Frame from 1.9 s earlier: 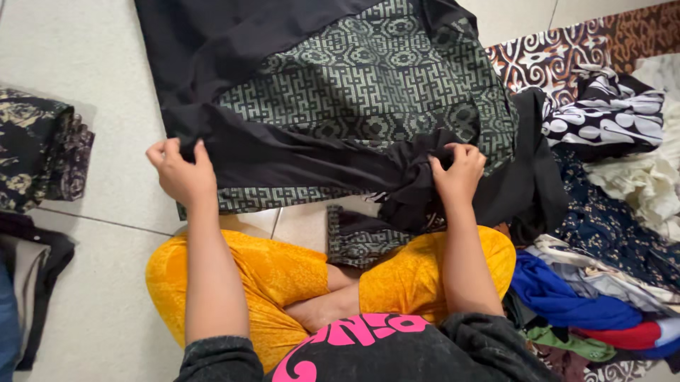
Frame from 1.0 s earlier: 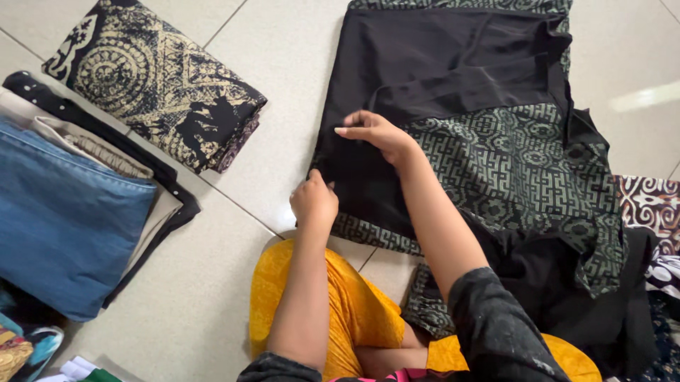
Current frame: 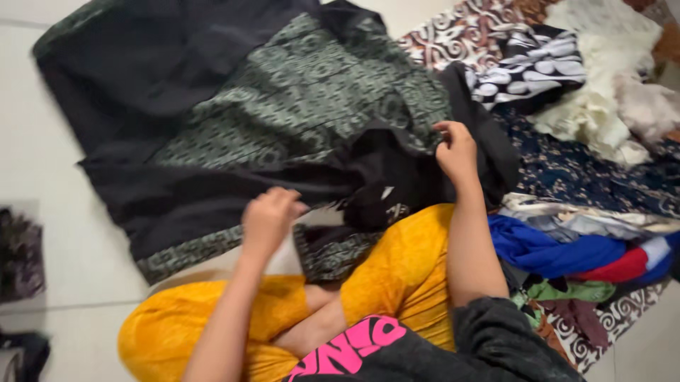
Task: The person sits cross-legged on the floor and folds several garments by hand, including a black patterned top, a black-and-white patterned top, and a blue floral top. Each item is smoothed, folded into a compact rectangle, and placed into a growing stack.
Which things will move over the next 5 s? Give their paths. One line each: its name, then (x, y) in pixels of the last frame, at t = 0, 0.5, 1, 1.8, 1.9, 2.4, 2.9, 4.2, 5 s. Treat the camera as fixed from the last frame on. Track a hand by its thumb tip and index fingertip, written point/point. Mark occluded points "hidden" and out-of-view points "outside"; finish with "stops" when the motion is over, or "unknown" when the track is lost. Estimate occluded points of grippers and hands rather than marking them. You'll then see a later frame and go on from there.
black top with green patterned panels: (255, 122) (277, 113) (262, 121) (294, 120) (295, 122) (301, 111) (305, 109) (286, 143) (254, 138)
left hand: (301, 209)/(296, 197) (313, 176)/(322, 169) (323, 182)/(278, 151) (112, 120)/(100, 111) (79, 120)/(79, 130) (241, 114)/(240, 133) (289, 75)/(288, 86) (235, 206)/(197, 192) (112, 258)/(112, 251)
right hand: (445, 143)/(437, 127) (451, 155)/(447, 144) (448, 142)/(450, 133) (451, 137)/(460, 144) (454, 137)/(464, 144) (403, 130)/(412, 137) (419, 138)/(423, 145) (428, 160)/(434, 152) (413, 165)/(408, 158)

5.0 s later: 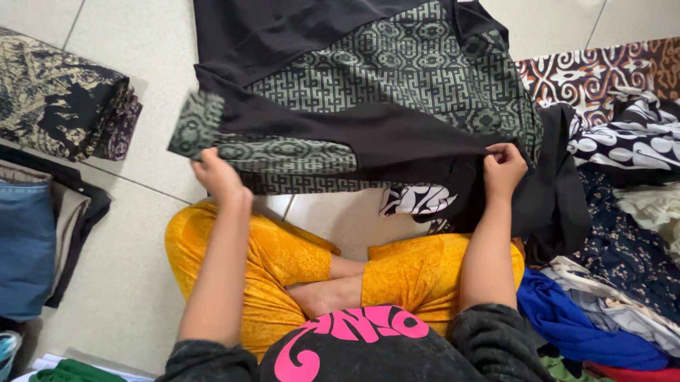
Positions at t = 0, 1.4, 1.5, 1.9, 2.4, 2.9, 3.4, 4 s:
black top with green patterned panels: (356, 85) (348, 68) (324, 71) (327, 71) (350, 74) (387, 85) (386, 106) (383, 114)
left hand: (215, 150)/(215, 146) (410, 175)/(413, 133) (371, 176)/(366, 133) (183, 157)/(150, 149) (191, 157)/(170, 148) (290, 116)/(278, 114) (299, 102)/(290, 88) (295, 134)/(295, 126)
right hand: (489, 155)/(486, 147) (479, 120)/(489, 98) (412, 128)/(421, 101) (353, 151)/(350, 127) (235, 192)/(230, 158) (441, 109)/(449, 104) (466, 96)/(487, 91) (346, 117)/(330, 104)

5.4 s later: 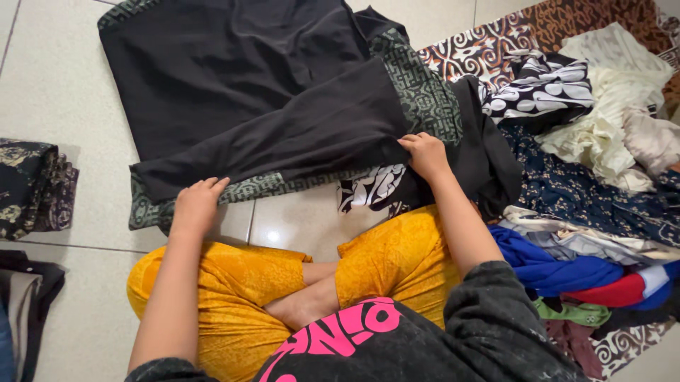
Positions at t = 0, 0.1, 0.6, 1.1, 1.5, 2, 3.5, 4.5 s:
black top with green patterned panels: (287, 106) (282, 109) (262, 127) (271, 124) (272, 133) (269, 163) (287, 163) (286, 167)
left hand: (217, 201)/(227, 178) (211, 214)/(217, 190) (234, 213)/(214, 182) (147, 132)/(132, 121) (149, 93)/(145, 95) (94, 209)/(98, 197) (254, 159)/(244, 144) (300, 162)/(295, 154)
right hand: (412, 155)/(399, 142) (409, 157)/(399, 150) (379, 164)/(370, 154) (350, 71)/(358, 62) (331, 57)/(336, 52) (382, 186)/(380, 177) (311, 98)/(312, 94) (407, 148)/(410, 144)

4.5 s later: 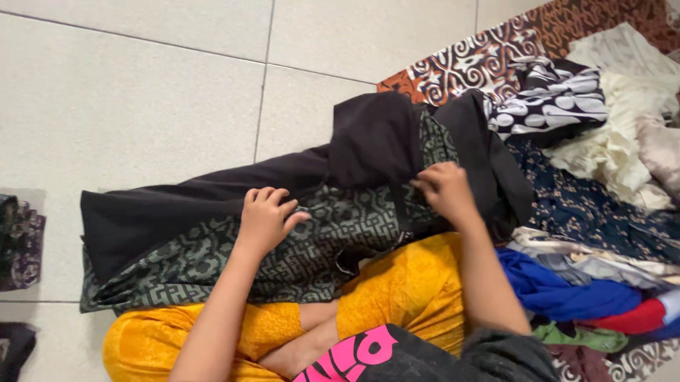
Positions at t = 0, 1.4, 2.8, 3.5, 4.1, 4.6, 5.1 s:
black top with green patterned panels: (287, 218) (284, 210) (284, 221) (251, 225) (241, 218) (233, 218) (258, 218)
left hand: (302, 211)/(295, 201) (338, 181)/(335, 176) (330, 195)/(320, 171) (225, 208)/(178, 181) (141, 249)/(133, 244) (161, 237)/(152, 225) (157, 259)/(160, 256)
right hand: (416, 182)/(419, 177) (442, 128)/(437, 116) (412, 120)/(416, 106) (343, 139)/(348, 120) (298, 207)/(308, 169) (261, 201)/(253, 184) (234, 232)/(229, 223)

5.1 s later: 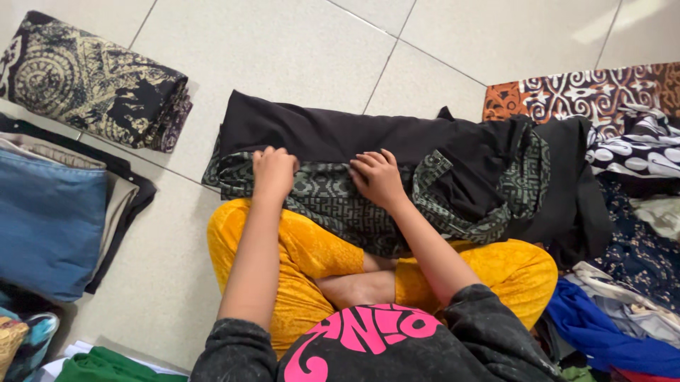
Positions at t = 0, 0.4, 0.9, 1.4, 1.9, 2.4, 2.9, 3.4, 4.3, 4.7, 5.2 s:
black top with green patterned panels: (377, 170) (378, 174) (387, 175) (374, 148) (371, 155) (396, 162) (363, 177) (366, 178) (366, 142) (371, 150) (384, 156)
left hand: (291, 168)/(293, 166) (254, 116)/(227, 117) (241, 114)/(237, 106) (304, 119)/(288, 89) (432, 196)/(432, 192) (333, 195)/(345, 157) (245, 178)/(246, 171) (236, 138)/(220, 117) (312, 140)/(307, 139) (294, 153)/(284, 135) (244, 169)/(233, 164)
right hand: (355, 171)/(354, 163) (319, 142)/(327, 120) (307, 151)/(317, 126) (388, 129)/(383, 121) (499, 162)/(485, 152) (491, 160)/(472, 143) (487, 149)/(481, 145) (492, 143)/(498, 136) (467, 157)/(460, 155) (462, 135)/(468, 132) (307, 156)/(314, 132)

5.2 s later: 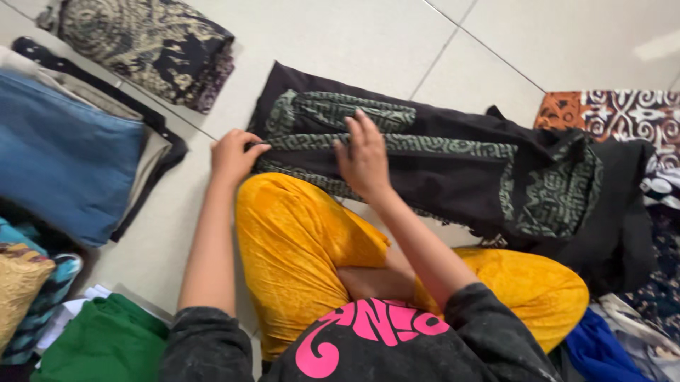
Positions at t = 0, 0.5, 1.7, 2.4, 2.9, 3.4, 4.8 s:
black top with green patterned panels: (420, 154) (423, 164) (431, 146) (432, 133) (433, 144) (450, 153) (443, 155)
left hand: (269, 149)/(258, 142) (291, 151)/(275, 138) (334, 144)/(292, 121) (384, 127)/(350, 97) (341, 126)/(340, 109) (329, 137)/(307, 117) (329, 151)/(306, 144)
right hand: (339, 144)/(351, 119) (314, 159)/(323, 130) (344, 143)/(369, 122) (532, 128)/(534, 101) (456, 125)/(472, 108) (350, 146)/(384, 127) (335, 150)/(347, 126)

